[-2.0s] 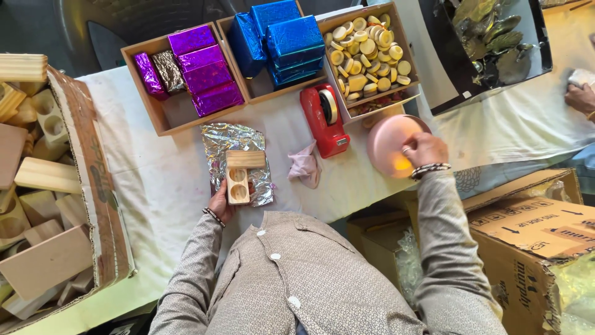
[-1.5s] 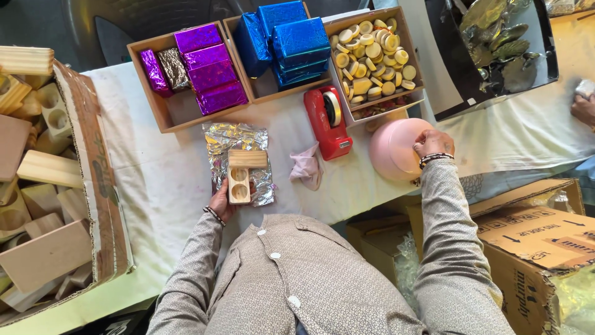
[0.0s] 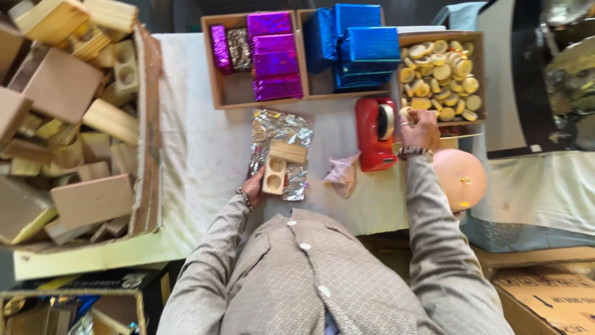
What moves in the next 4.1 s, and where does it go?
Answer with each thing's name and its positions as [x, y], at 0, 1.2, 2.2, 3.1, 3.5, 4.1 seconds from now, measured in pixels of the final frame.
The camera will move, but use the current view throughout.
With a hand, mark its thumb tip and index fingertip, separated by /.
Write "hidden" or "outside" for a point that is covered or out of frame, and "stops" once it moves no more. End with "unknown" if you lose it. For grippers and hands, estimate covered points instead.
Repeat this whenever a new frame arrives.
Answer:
wooden two-hole box with swivel lid: [277, 169] [283, 171] [285, 168] [289, 166] [287, 169] [284, 172]
small round yellowish cap: [406, 114] [284, 167] [285, 165] [288, 162] [288, 166] hidden
left hand: [263, 165]/[280, 170] [271, 166]/[285, 170] [272, 164]/[289, 170] stops
right hand: [399, 118]/[408, 115] [302, 171]/[295, 164] [425, 98]/[436, 89] [280, 179]/[286, 174] [300, 155]/[300, 144] [282, 187]/[290, 185]

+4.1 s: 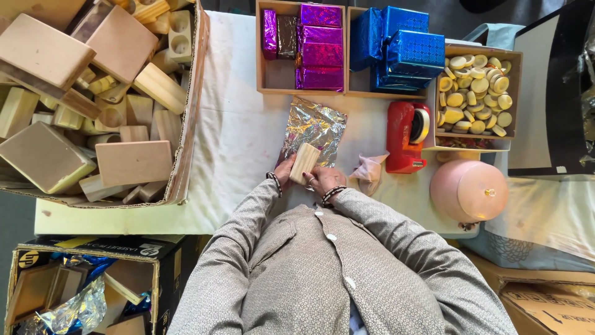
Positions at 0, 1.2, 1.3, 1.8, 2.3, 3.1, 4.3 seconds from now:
wooden two-hole box with swivel lid: [304, 164] [327, 159] [329, 151] [316, 133] [316, 154] [317, 159] [310, 164]
silver and magenta foil sheet: [312, 140] [304, 141] [307, 142] [316, 172] [316, 168] [318, 170] [314, 165]
left hand: [294, 153]/[308, 159] [297, 185]/[298, 171] [298, 185]/[299, 176] [305, 198]/[305, 196] [307, 202]/[308, 192] [305, 202]/[308, 192] [287, 147]/[286, 144]
right hand: [304, 177]/[310, 177] [329, 161]/[333, 159] [330, 154]/[335, 152] [318, 146]/[328, 129] [320, 168]/[323, 156] [316, 174]/[323, 148] [323, 178]/[316, 151]

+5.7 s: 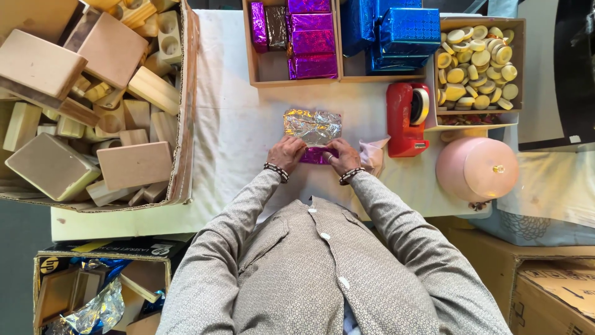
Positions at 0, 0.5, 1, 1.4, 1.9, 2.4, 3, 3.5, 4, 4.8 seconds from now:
wooden two-hole box with swivel lid: [315, 151] [313, 153] [313, 153] [312, 152] [316, 153] [319, 153] [307, 159] stops
left hand: [305, 149]/[303, 147] [303, 150]/[300, 147] [301, 144]/[299, 139] [292, 152]/[290, 151] [307, 153]/[309, 146] [312, 160]/[310, 149] [303, 157]/[299, 142] [304, 151]/[302, 151] [304, 150]/[306, 148] [297, 145]/[298, 131]
right hand: [324, 155]/[327, 149] [325, 153]/[330, 152] [326, 148]/[330, 149] [325, 150]/[331, 150] [325, 151]/[330, 151] [335, 143]/[336, 148] [315, 161]/[315, 149] stops

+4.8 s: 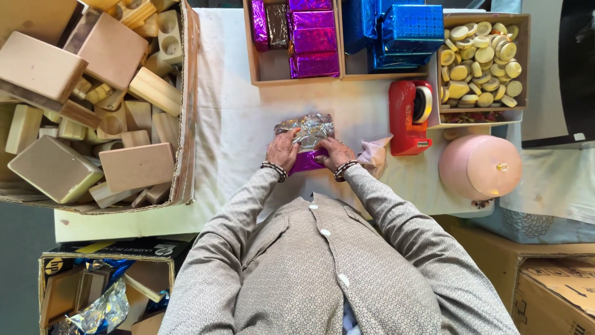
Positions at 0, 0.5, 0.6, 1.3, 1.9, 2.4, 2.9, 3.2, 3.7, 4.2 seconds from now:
silver and magenta foil sheet: [306, 142] [305, 143] [305, 144] [309, 143] [303, 146] [306, 154] [312, 160] stops
left hand: [298, 145]/[299, 130] [303, 156]/[304, 151] [302, 156]/[303, 151] [302, 164]/[302, 152] [301, 167]/[301, 155] [299, 158]/[281, 127] [294, 156]/[297, 153] [288, 163]/[287, 161] [303, 178]/[311, 158] [302, 170]/[310, 159]
right hand: [317, 160]/[317, 149] [317, 159]/[316, 149] [317, 160]/[316, 149] [333, 148]/[334, 148] [309, 130]/[304, 109] [318, 142]/[315, 138] [319, 175]/[317, 171] [319, 175]/[316, 170] [321, 175]/[317, 169] [339, 154]/[335, 151]

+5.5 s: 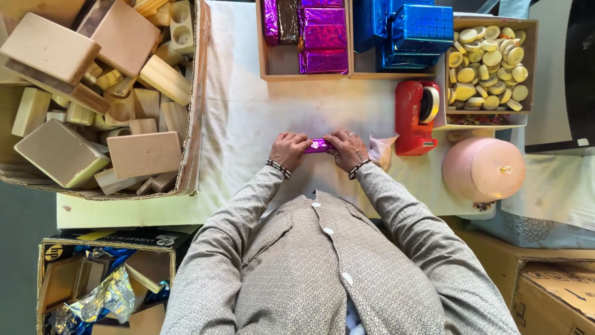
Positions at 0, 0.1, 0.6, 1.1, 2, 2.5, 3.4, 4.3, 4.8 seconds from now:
wooden two-hole box with swivel lid: [318, 145] [318, 144] [316, 141] [316, 141] [316, 142] [317, 140] [346, 132] [335, 140] [334, 145]
silver and magenta foil sheet: [318, 145] [318, 144] [316, 140] [316, 140] [316, 142] [317, 140] [346, 132] [334, 142] [334, 146]
left hand: [306, 148]/[310, 141] [308, 152]/[310, 140] [306, 148]/[309, 138] [306, 150]/[309, 139] [306, 153]/[309, 134] [306, 152]/[304, 135] [305, 152]/[309, 153] [320, 152]/[313, 130] [329, 152]/[329, 130]
right hand: [329, 151]/[325, 138] [330, 150]/[325, 136] [328, 153]/[317, 141] [334, 150]/[321, 137] [352, 143]/[350, 134] [355, 154]/[352, 147] [359, 130]/[355, 130] [336, 150]/[341, 134] [338, 157]/[342, 136]

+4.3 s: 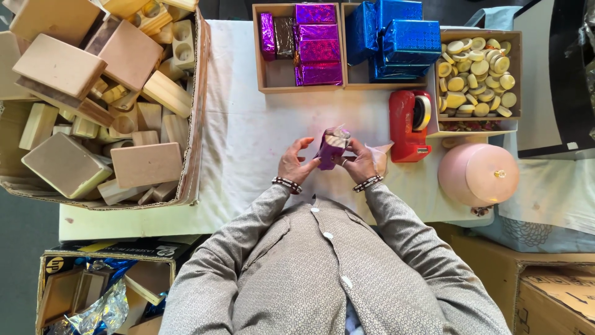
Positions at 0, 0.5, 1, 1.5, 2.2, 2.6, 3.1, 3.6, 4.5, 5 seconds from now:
left hand: [318, 159]/[310, 139] [326, 159]/[326, 138] [326, 161]/[322, 147] [327, 160]/[328, 150] [330, 155]/[327, 133] [331, 156]/[332, 148] stops
right hand: [333, 158]/[338, 142] [335, 165]/[339, 144] [340, 160]/[344, 148] [338, 162]/[340, 149] [339, 155]/[344, 147] [339, 156]/[339, 148] [336, 165]/[339, 153] [341, 158]/[339, 151] [341, 159]/[342, 149] [336, 159]/[339, 157]

